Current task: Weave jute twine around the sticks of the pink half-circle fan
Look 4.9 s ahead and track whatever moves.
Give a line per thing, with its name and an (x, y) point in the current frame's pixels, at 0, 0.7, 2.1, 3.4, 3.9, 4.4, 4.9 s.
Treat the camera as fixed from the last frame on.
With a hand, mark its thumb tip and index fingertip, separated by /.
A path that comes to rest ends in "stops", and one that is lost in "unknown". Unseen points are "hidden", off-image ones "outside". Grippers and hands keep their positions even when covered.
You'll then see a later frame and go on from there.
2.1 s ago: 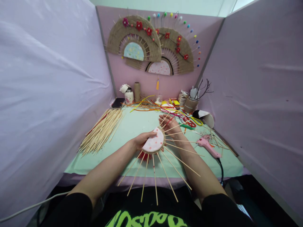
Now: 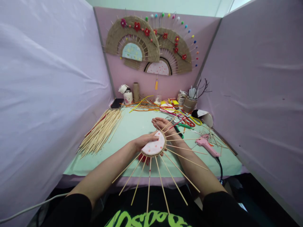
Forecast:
pink half-circle fan with sticks and red tassel: (155, 145) (156, 146) (149, 128) (148, 133) (150, 137) (150, 129) (147, 127)
jute twine: (158, 127) (171, 125) (163, 124) (171, 122) (176, 119) (170, 119) (163, 123)
left hand: (159, 138)/(164, 134) (160, 140)/(164, 136) (149, 121)/(145, 115) (151, 127)/(151, 123) (154, 132)/(154, 129) (149, 123)/(146, 118) (145, 121)/(141, 115)
right hand: (155, 122)/(158, 118) (174, 114)/(176, 111) (164, 124)/(166, 124) (176, 112)/(176, 115) (187, 107)/(181, 111) (171, 115)/(171, 116) (164, 123)/(166, 125)

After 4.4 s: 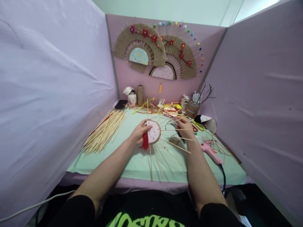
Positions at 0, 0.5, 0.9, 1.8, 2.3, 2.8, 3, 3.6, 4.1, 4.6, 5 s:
pink half-circle fan with sticks and red tassel: (153, 132) (150, 129) (151, 131) (150, 131) (152, 135) (152, 134) (151, 133) (147, 126) stops
jute twine: (174, 122) (166, 126) (167, 127) (172, 124) (179, 119) (180, 121) (178, 122) (163, 132) stops
left hand: (153, 126)/(150, 121) (149, 123)/(145, 117) (149, 126)/(146, 119) (149, 125)/(146, 120) (152, 130)/(152, 125) (151, 129)/(151, 125) (149, 127)/(149, 123) (144, 120)/(143, 114) (144, 121)/(142, 116) (146, 122)/(148, 116) (145, 122)/(147, 117)
right hand: (174, 118)/(175, 119) (167, 126)/(169, 128) (167, 127)/(168, 128) (177, 119)/(175, 120) (191, 113)/(185, 114) (192, 113)/(186, 116) (186, 113)/(183, 119) (163, 132)/(169, 135) (161, 131)/(167, 135) (164, 128)/(164, 131) (165, 131)/(165, 134)

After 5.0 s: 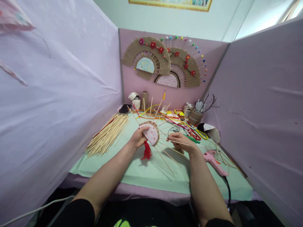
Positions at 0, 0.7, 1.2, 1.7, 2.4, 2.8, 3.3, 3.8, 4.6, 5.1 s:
pink half-circle fan with sticks and red tassel: (151, 134) (152, 138) (149, 133) (147, 131) (148, 130) (148, 131) (148, 130) (147, 127) (150, 129) (148, 130)
jute twine: (167, 139) (179, 131) (177, 133) (167, 143) (169, 142) (178, 134) (181, 132) (164, 140) (160, 144) (159, 143)
left hand: (150, 128)/(151, 123) (154, 132)/(156, 129) (149, 127)/(151, 124) (145, 124)/(146, 119) (144, 124)/(146, 122) (146, 124)/(149, 122) (147, 124)/(149, 122) (142, 121)/(144, 117) stops
right hand: (169, 138)/(168, 141) (186, 124)/(184, 128) (181, 126)/(185, 132) (166, 144)/(168, 147) (169, 142)/(171, 146) (182, 128)/(184, 132) (185, 125)/(184, 127) (166, 138)/(166, 141) (161, 148)/(163, 150) (160, 150)/(163, 153)

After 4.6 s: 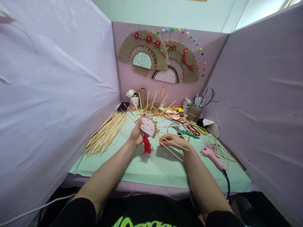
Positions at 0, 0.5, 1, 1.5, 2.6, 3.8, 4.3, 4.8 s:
pink half-circle fan with sticks and red tassel: (148, 126) (147, 127) (141, 123) (139, 120) (148, 123) (150, 119) (143, 120) (143, 120)
jute twine: (160, 141) (158, 140) (173, 131) (171, 131) (156, 134) (161, 128) (157, 128) (158, 128)
left hand: (141, 118)/(146, 114) (141, 119)/(144, 113) (136, 115)/(138, 111) (131, 114)/(132, 111) (140, 118)/(142, 114) (158, 118)/(163, 117) (147, 117)/(153, 116) (149, 118)/(153, 116)
right hand: (161, 144)/(162, 147) (159, 147)/(162, 149) (173, 131)/(174, 132) (171, 130)/(172, 133) (153, 130)/(152, 132) (158, 126)/(157, 132) (158, 128)/(156, 127) (159, 128)/(158, 127)

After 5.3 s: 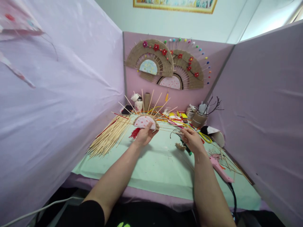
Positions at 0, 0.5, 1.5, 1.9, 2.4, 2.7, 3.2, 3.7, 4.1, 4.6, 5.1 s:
pink half-circle fan with sticks and red tassel: (145, 122) (142, 123) (151, 127) (148, 124) (148, 125) (154, 128) (161, 135) (160, 134) (158, 130) (151, 127) (155, 131)
jute twine: (179, 131) (160, 145) (171, 134) (175, 135) (184, 133) (180, 133) (179, 133) (178, 131) (180, 131) (187, 132) (180, 131)
left hand: (152, 122)/(153, 121) (148, 120)/(150, 121) (158, 126)/(160, 127) (155, 125)/(155, 125) (155, 126)/(155, 125) (160, 130)/(162, 129) (168, 138)/(168, 139) (168, 139)/(168, 139) (164, 135)/(164, 134) (157, 130)/(158, 129) (160, 134)/(162, 135)
right hand: (181, 129)/(182, 132) (161, 149)/(163, 151) (172, 130)/(174, 135) (175, 135)/(176, 136) (185, 133)/(185, 133) (181, 131)/(181, 133) (178, 130)/(179, 132) (180, 130)/(181, 131) (181, 129)/(182, 130) (192, 129)/(192, 127) (180, 129)/(180, 129)

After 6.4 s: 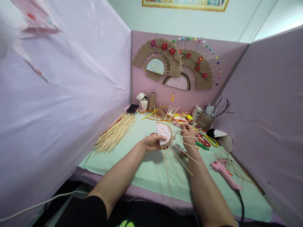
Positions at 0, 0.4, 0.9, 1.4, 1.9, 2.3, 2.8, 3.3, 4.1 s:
pink half-circle fan with sticks and red tassel: (164, 134) (160, 131) (157, 129) (159, 129) (164, 134) (164, 134) (164, 135) (164, 135) (161, 133)
jute twine: (180, 129) (179, 128) (192, 127) (180, 128) (174, 131) (175, 130) (177, 131) (178, 131) (193, 131)
left hand: (167, 140)/(171, 138) (164, 136)/(167, 133) (160, 133)/(163, 130) (161, 134)/(165, 133) (164, 141)/(172, 138) (164, 141)/(173, 138) (165, 143)/(172, 139) (165, 142)/(170, 137) (162, 138)/(168, 134)
right hand: (181, 124)/(180, 127) (180, 125)/(182, 128) (203, 125)/(201, 123) (180, 130)/(180, 127) (172, 129)/(173, 131) (175, 127)/(176, 129) (178, 126)/(177, 129) (179, 126)/(178, 127) (200, 127)/(201, 124)

